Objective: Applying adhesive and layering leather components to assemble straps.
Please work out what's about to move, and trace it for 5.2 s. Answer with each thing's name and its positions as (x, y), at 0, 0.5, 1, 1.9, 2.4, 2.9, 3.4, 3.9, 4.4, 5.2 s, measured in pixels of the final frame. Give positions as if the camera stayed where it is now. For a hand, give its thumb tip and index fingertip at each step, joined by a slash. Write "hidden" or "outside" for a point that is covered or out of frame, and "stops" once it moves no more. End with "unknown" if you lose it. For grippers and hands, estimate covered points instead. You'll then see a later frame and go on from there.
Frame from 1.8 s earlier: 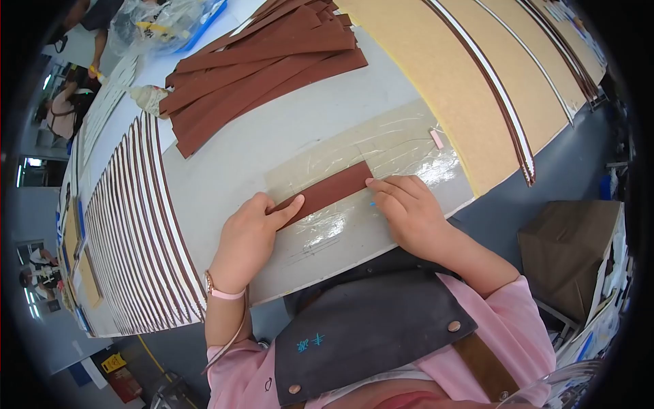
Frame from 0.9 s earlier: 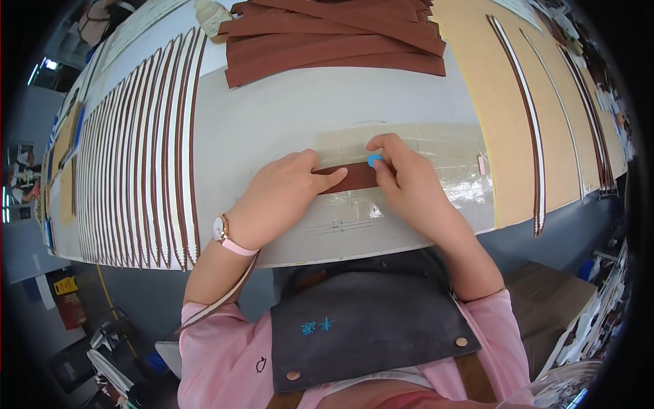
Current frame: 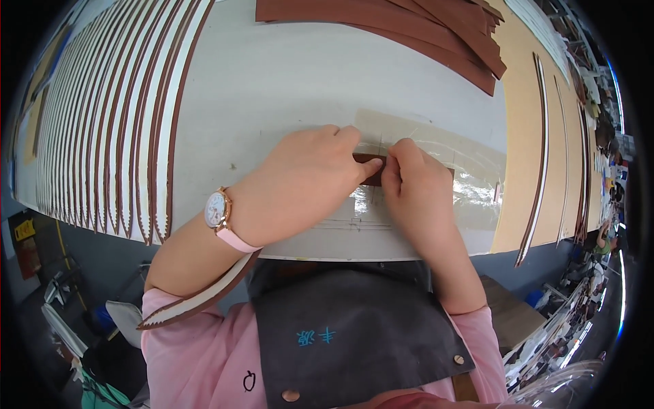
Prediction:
brown leather strap with white backing: (363, 169) (358, 169) (355, 167) (499, 75) (388, 173) (371, 156) (363, 156) (362, 156) (372, 160) (397, 169)
small blue marking chalk: (392, 168) (392, 183) (428, 154) (475, 115) stops
right hand: (391, 159)/(391, 153) (393, 190)/(395, 177) (387, 192)/(384, 181) (391, 212)/(359, 144) (444, 190)/(463, 160) (426, 202)/(446, 181) (432, 206)/(449, 184) (438, 205)/(454, 182) stops

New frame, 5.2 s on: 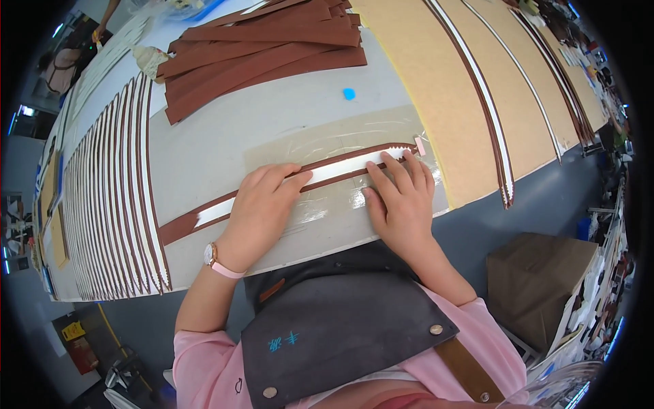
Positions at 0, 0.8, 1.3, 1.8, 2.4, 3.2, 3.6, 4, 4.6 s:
brown leather strap with white backing: (304, 179) (297, 179) (299, 174) (300, 172) (303, 173) (327, 169) (309, 174) (297, 180) (307, 176)
left hand: (291, 197)/(305, 176) (316, 190)/(344, 175) (314, 187)/(344, 175) (309, 186)/(344, 175) (313, 187)/(344, 176) (312, 193)/(342, 178) (323, 198)/(339, 181) (293, 199)/(292, 161) (303, 193)/(329, 169)

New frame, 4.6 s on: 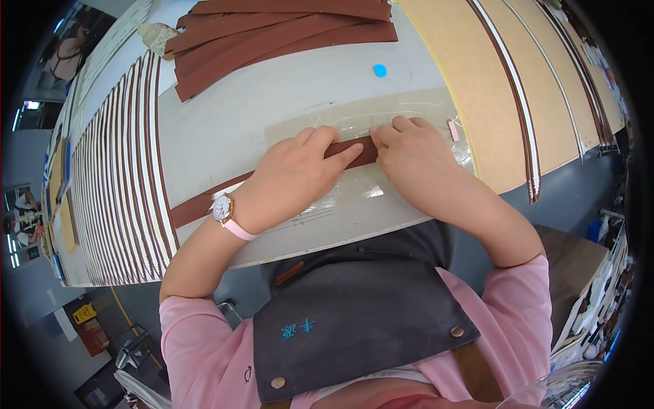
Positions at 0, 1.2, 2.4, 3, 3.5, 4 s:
brown leather strap with white backing: (332, 155) (332, 156) (283, 176) (277, 176) stops
left hand: (327, 174)/(357, 150) (328, 175)/(359, 151) (308, 180)/(316, 165) (302, 182)/(303, 170) (295, 188)/(298, 175) (295, 187)/(295, 178)
right hand: (392, 164)/(389, 161) (389, 181)/(381, 160) (340, 200)/(340, 162) (379, 183)/(378, 152) stops

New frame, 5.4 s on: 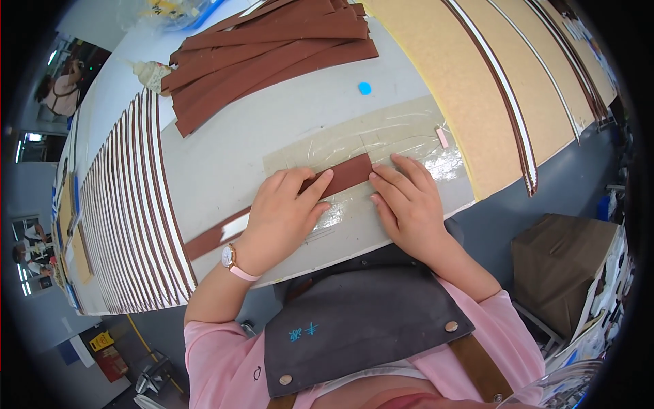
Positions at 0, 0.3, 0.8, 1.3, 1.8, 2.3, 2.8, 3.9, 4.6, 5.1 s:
brown leather strap with white backing: (291, 196) (291, 197) (276, 199) (273, 203) (277, 193) (314, 178) (283, 187) (291, 194) (279, 198) (280, 198)
left hand: (322, 208)/(331, 176) (319, 203)/(333, 174) (351, 188)/(367, 155) (357, 189)/(360, 176) (339, 169)/(348, 155) (307, 193)/(334, 160) (278, 190)/(308, 163) (303, 210)/(308, 175) (287, 214)/(296, 189) (284, 212)/(300, 195)
right hand: (377, 198)/(374, 177) (375, 201)/(374, 178) (375, 197)/(373, 173) (370, 188)/(373, 177) (396, 147)/(390, 183) (438, 126)/(420, 171) (390, 183)/(382, 154) (383, 191)/(375, 169) (388, 188)/(376, 167) (393, 186)/(380, 166)

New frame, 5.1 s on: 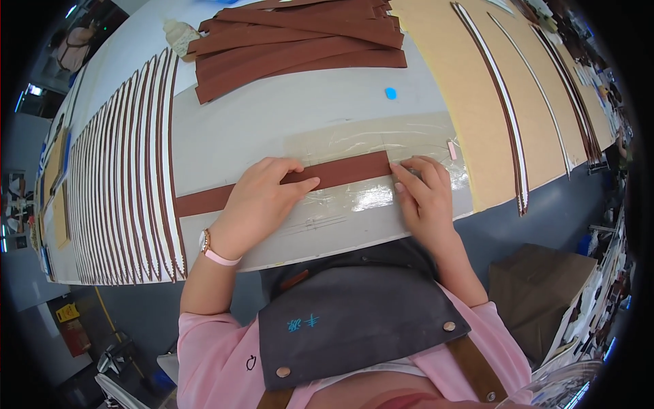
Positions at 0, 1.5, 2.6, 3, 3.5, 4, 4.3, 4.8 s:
brown leather strap with white backing: (291, 181) (275, 186) (277, 185) (278, 187) (288, 187) (301, 163) (306, 131) (295, 130)
small blue marking chalk: (390, 93) (329, 159) (335, 180) (332, 185) (414, 119) (419, 109) (405, 105) (342, 118)
left hand: (293, 195)/(312, 181) (307, 192)/(320, 183) (304, 195)/(324, 183) (303, 196)/(323, 184) (288, 196)/(292, 168) (292, 163)/(298, 150) (304, 127)/(313, 115) (311, 135)/(314, 112)
right hand: (401, 187)/(393, 166) (332, 159)/(335, 151) (342, 187)/(340, 174) (339, 190)/(335, 179) (416, 125)/(415, 114) (419, 115)/(420, 104) (403, 111)/(404, 99) (346, 124)/(342, 114)

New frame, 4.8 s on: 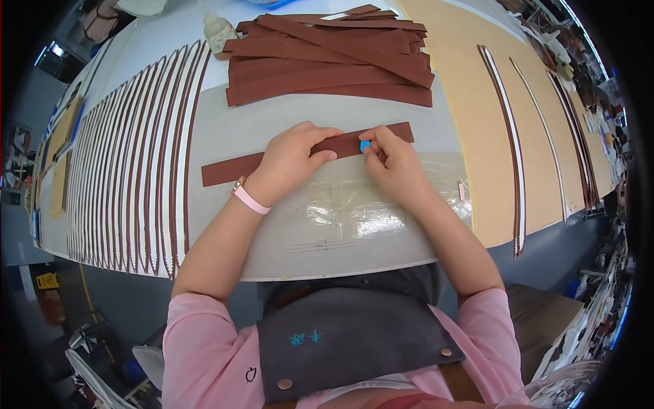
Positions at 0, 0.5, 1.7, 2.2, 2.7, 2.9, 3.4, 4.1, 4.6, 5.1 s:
brown leather strap with white backing: (317, 149) (317, 150) (325, 139) (336, 47) hidden hidden hidden hidden hidden hidden
small blue marking chalk: (365, 146) (359, 147) (422, 110) (436, 105) (442, 127) stops
brown leather strap with white backing: (513, 143) (513, 143) (513, 143) (513, 143) (513, 143) (509, 148) (514, 149) (504, 151) (513, 152) (544, 157)
left hand: (332, 157)/(338, 135) (331, 156)/(339, 133) (321, 143)/(343, 125) (336, 50)/(343, 21) outside unknown
right hand: (367, 151)/(365, 142) (366, 156)/(360, 144) (419, 116)/(419, 104) (424, 111)/(426, 101) (492, 171)/(509, 158) (504, 203)/(516, 193) (521, 188)/(531, 180) (522, 173)/(515, 164) (529, 174)/(523, 163) (562, 175)/(555, 159)

